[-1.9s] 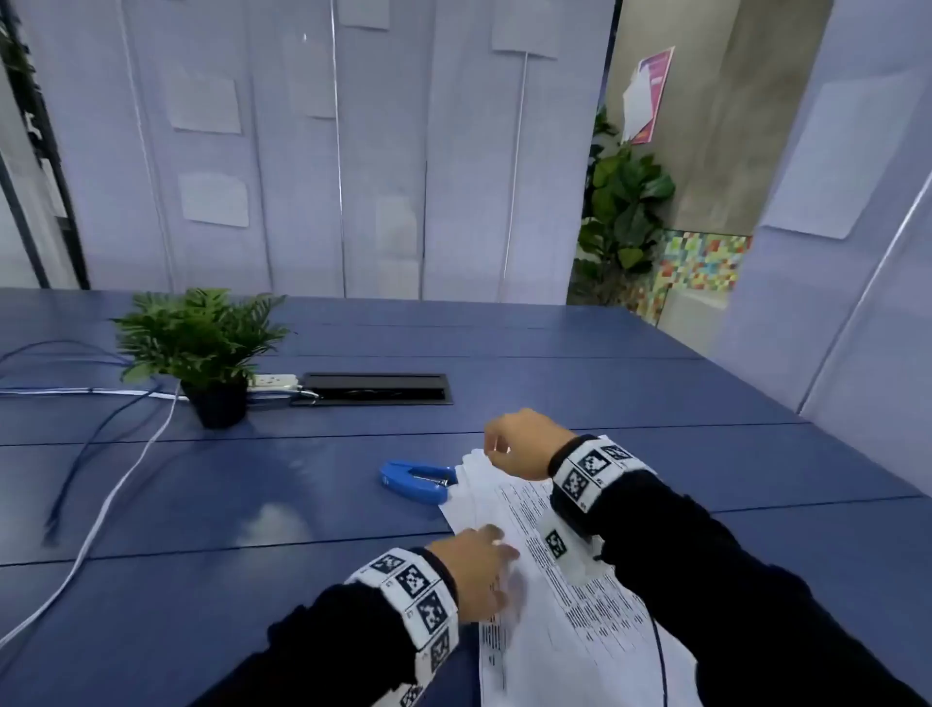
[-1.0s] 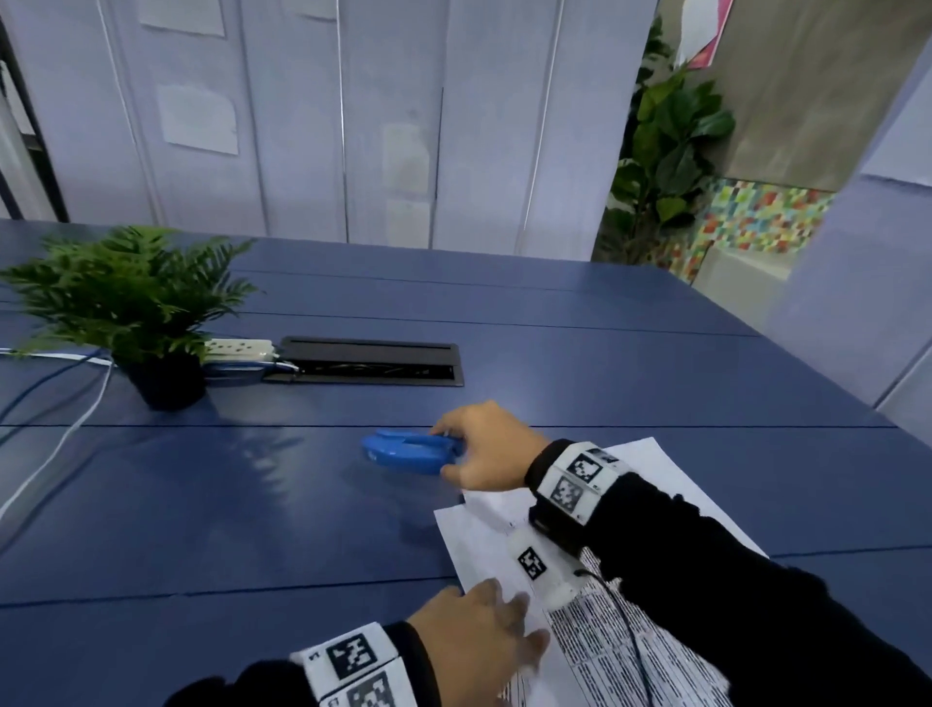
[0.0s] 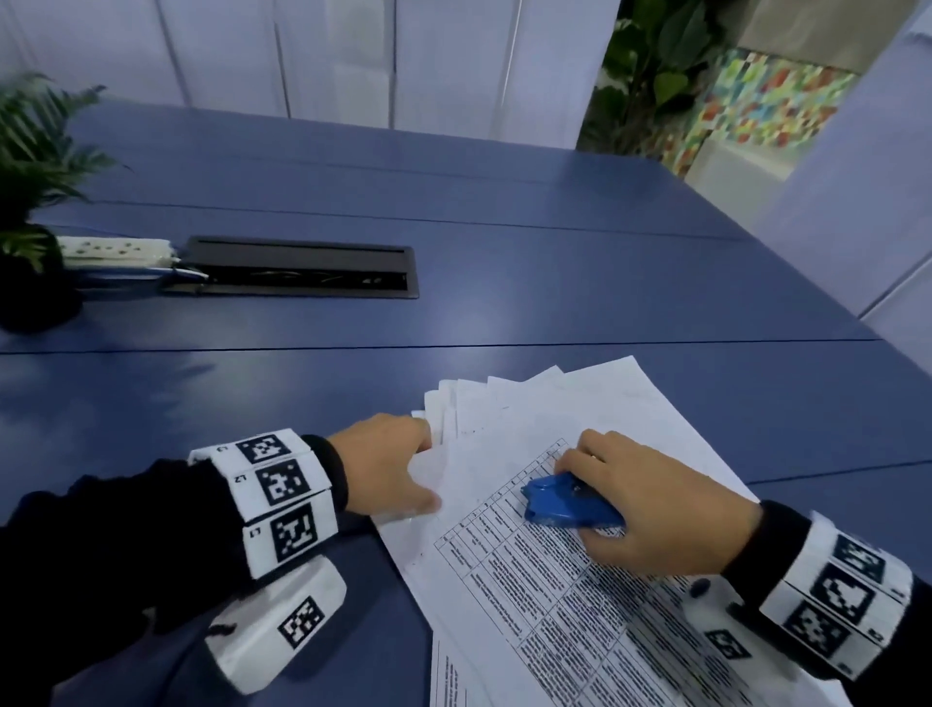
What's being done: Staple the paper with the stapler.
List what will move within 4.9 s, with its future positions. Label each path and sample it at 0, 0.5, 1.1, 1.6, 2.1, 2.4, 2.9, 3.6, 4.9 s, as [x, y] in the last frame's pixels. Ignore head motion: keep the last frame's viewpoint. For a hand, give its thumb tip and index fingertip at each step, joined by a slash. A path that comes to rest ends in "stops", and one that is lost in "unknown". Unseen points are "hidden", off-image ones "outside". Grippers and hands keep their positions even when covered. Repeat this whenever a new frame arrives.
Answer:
blue stapler: [577, 501] [620, 542] [605, 538] [583, 538] [572, 541] [571, 552] [572, 544] [575, 554] [566, 573]
set of printed paper sheets: [619, 620] [655, 675] [719, 681] [703, 674] [690, 661] [691, 676] [682, 654] [697, 671] [694, 687]
left hand: [445, 497]/[429, 466] [493, 481]/[470, 457] [547, 501]/[540, 480] [513, 559]/[555, 493] [513, 567]/[551, 481] [517, 576]/[552, 483] [520, 574]/[552, 484] [524, 519]/[548, 469] [503, 614]/[559, 524]
right hand: [572, 527]/[554, 486] [638, 564]/[615, 530] [583, 556]/[586, 526] [560, 555]/[573, 530] [554, 557]/[588, 545] [555, 578]/[568, 546] [551, 552]/[575, 548] [566, 576]/[576, 553] [555, 596]/[555, 576]

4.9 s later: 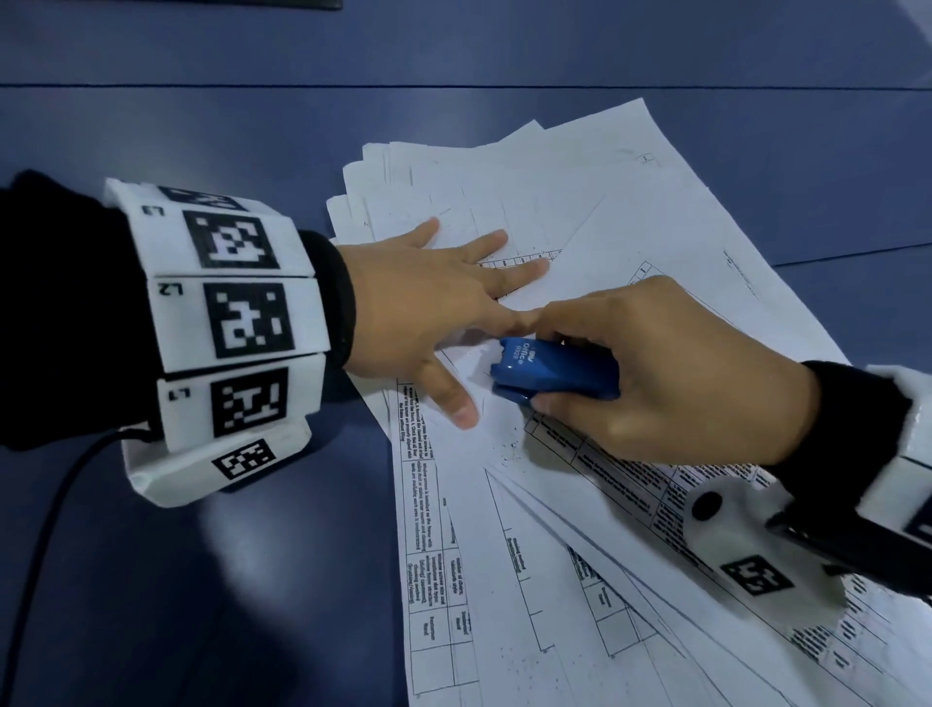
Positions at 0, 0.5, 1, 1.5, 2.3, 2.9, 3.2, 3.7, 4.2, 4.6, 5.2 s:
blue stapler: [559, 370] [549, 389] [551, 373] [542, 381] [587, 347] [558, 406] [548, 411] [552, 396] [540, 415] [541, 402] [533, 419]
set of printed paper sheets: [684, 474] [681, 493] [687, 471] [684, 480] [686, 463] [685, 507] [679, 510] [688, 488] [682, 510] [684, 494] [681, 516]
left hand: [478, 421]/[547, 321] [481, 421]/[556, 326] [479, 418]/[546, 324] [477, 421]/[555, 328] [481, 421]/[556, 311] [487, 433]/[535, 298] [487, 433]/[535, 298] [491, 436]/[537, 298] [489, 444]/[539, 298] [495, 442]/[534, 310] [494, 445]/[546, 301]
right hand: [542, 397]/[542, 377] [559, 418]/[549, 389] [529, 395]/[552, 385] [536, 410]/[512, 379] [566, 379]/[572, 351] [550, 438]/[538, 417] [548, 433]/[552, 425] [527, 427]/[522, 407] [544, 439]/[557, 424] [519, 431]/[537, 412] [531, 438]/[537, 420]

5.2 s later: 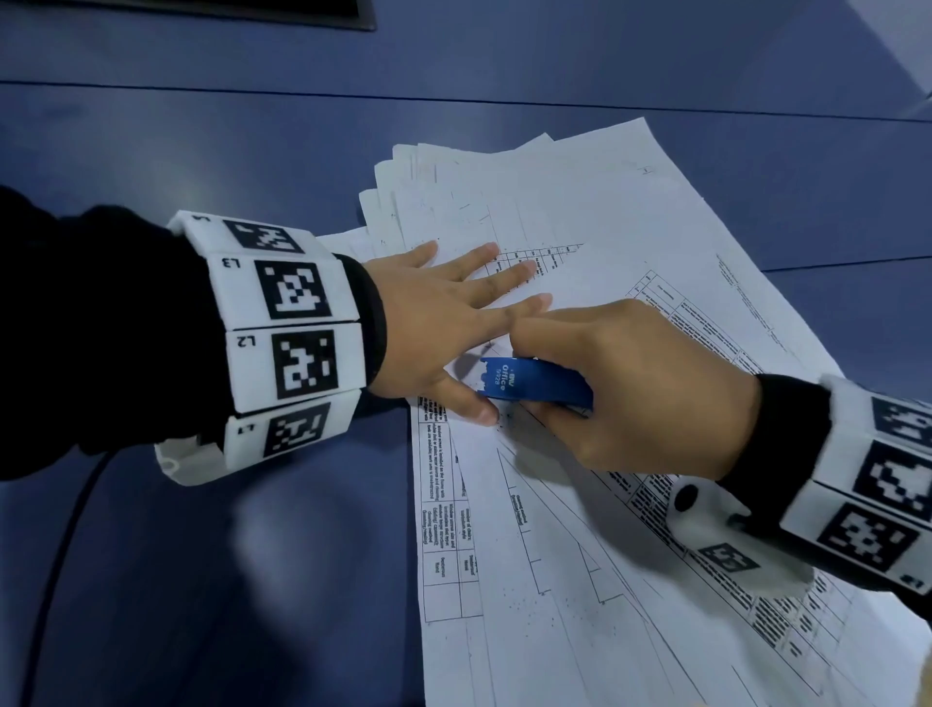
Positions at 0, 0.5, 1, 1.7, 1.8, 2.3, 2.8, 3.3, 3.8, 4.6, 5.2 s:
blue stapler: [539, 382] [537, 377] [541, 366] [520, 383] [515, 384] [575, 324] [580, 325] [609, 310] [636, 294] [681, 249] [681, 249]
set of printed paper sheets: [670, 481] [670, 471] [679, 454] [656, 492] [652, 493] [665, 452] [673, 456] [681, 460] [705, 474] [682, 463] [681, 444]
left hand: [501, 415]/[552, 290] [503, 420]/[549, 295] [501, 415]/[538, 300] [502, 420]/[549, 289] [500, 421]/[548, 289] [498, 418]/[543, 281] [499, 415]/[518, 312] [528, 338]/[538, 289] [507, 359]/[522, 363] [484, 382]/[456, 360] [484, 382]/[457, 362]
right hand: [536, 404]/[543, 375] [528, 397]/[526, 365] [508, 392]/[532, 375] [501, 413]/[499, 387] [507, 411]/[507, 386] [564, 342]/[553, 322] [601, 330]/[580, 317] [584, 342]/[572, 301] [608, 323]/[610, 278] [534, 351]/[524, 355] [503, 342]/[496, 335]

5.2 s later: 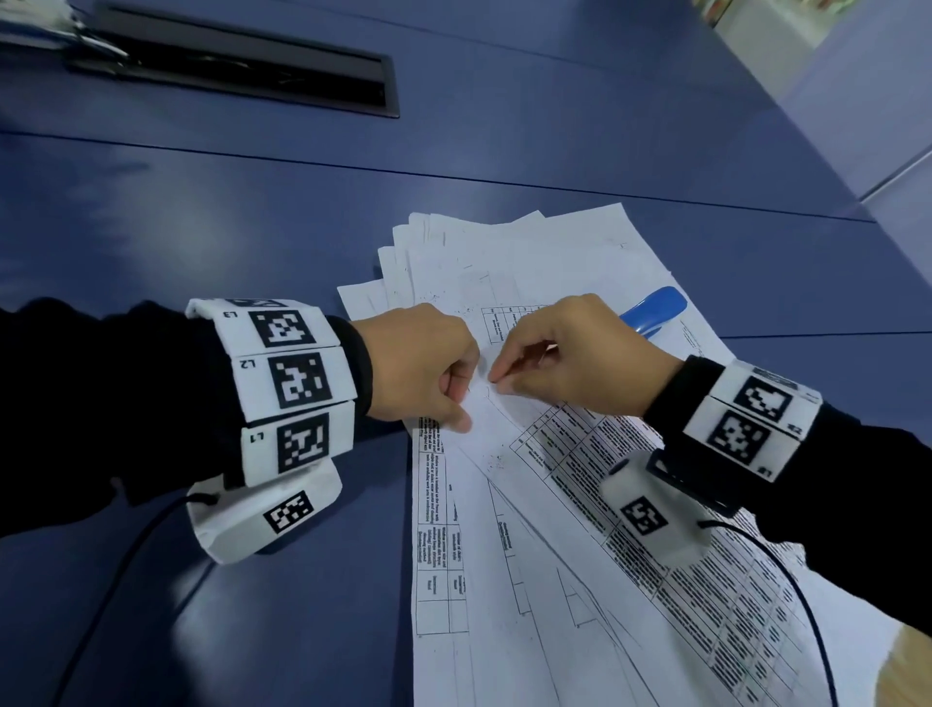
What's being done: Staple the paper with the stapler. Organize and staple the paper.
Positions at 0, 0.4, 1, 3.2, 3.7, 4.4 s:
blue stapler: [651, 311] [651, 311] [651, 311] [651, 311] [625, 347] [709, 328]
set of printed paper sheets: [648, 481] [651, 485] [655, 502] hidden [653, 499] [581, 382]
left hand: [479, 420]/[456, 401] [478, 416]/[442, 399] [479, 418]/[433, 396] unknown
right hand: [497, 385]/[492, 378] [491, 400]/[475, 374] [464, 395]/[457, 387] unknown

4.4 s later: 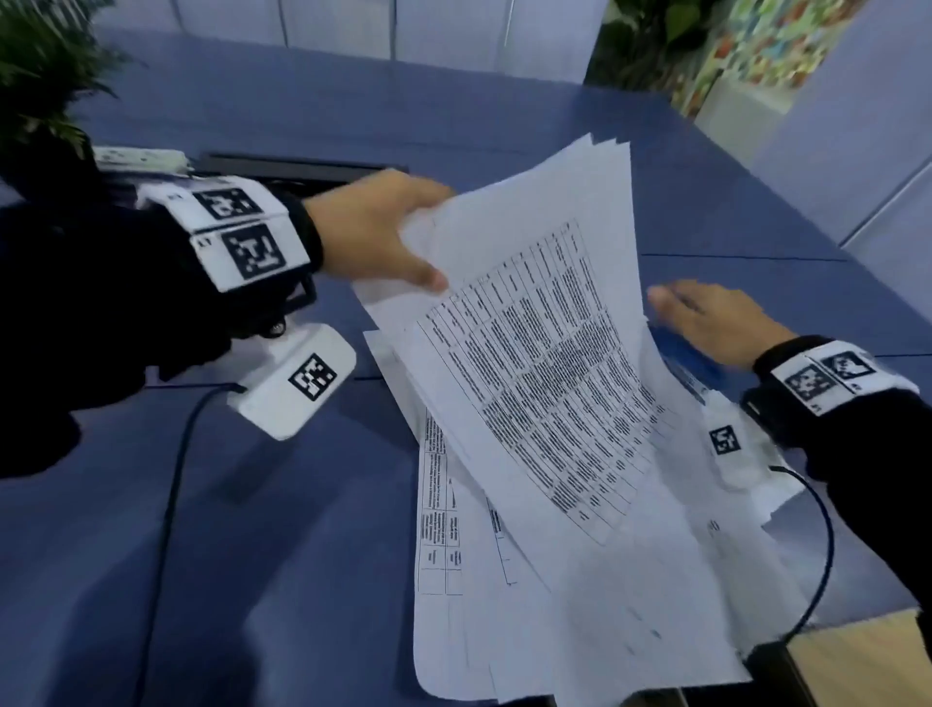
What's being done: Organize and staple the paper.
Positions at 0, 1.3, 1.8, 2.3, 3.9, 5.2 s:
blue stapler: [674, 351] hidden hidden [736, 369] hidden hidden
set of printed paper sheets: [546, 386] [367, 5] [338, 201] [328, 188] hidden hidden
left hand: [450, 284]/[467, 235] outside [176, 51]/outside [163, 39]/outside unknown
right hand: [642, 294]/[649, 304] outside [492, 73]/outside [472, 116]/[508, 16] unknown

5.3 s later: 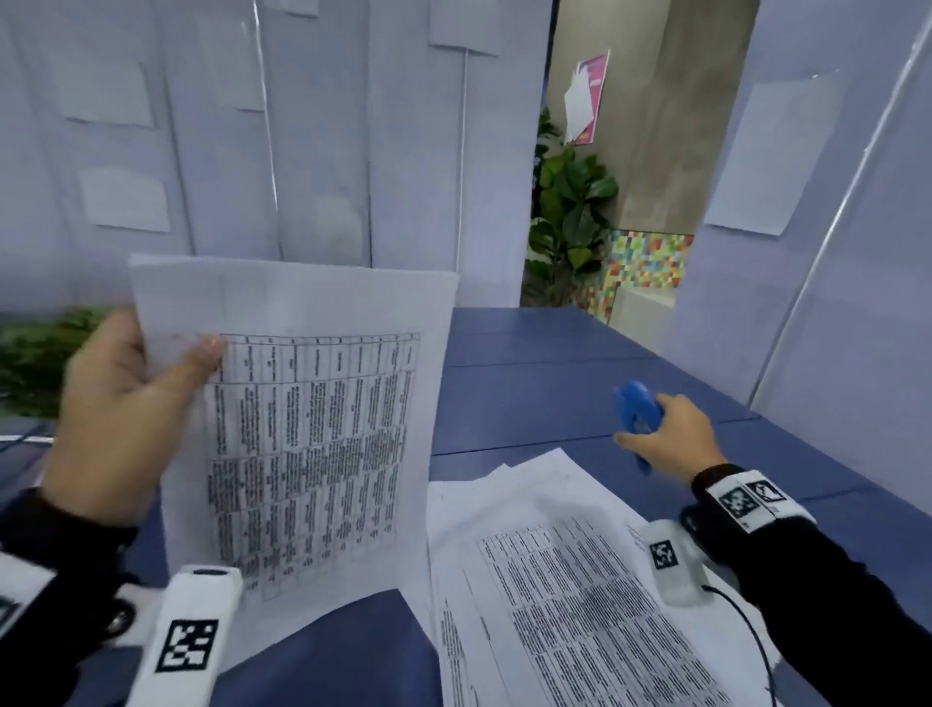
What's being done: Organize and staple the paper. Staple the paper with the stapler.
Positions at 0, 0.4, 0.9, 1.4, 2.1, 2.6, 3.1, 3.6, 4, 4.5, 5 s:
blue stapler: hidden [471, 148] [188, 161] [161, 139] [598, 307] [589, 555] [566, 549] [566, 549] [566, 549] [566, 549] [575, 543]
set of printed paper sheets: hidden [307, 462] [282, 479] [353, 441] [333, 473] [334, 480] [181, 479] [159, 676] [178, 682] [203, 675] [203, 675]

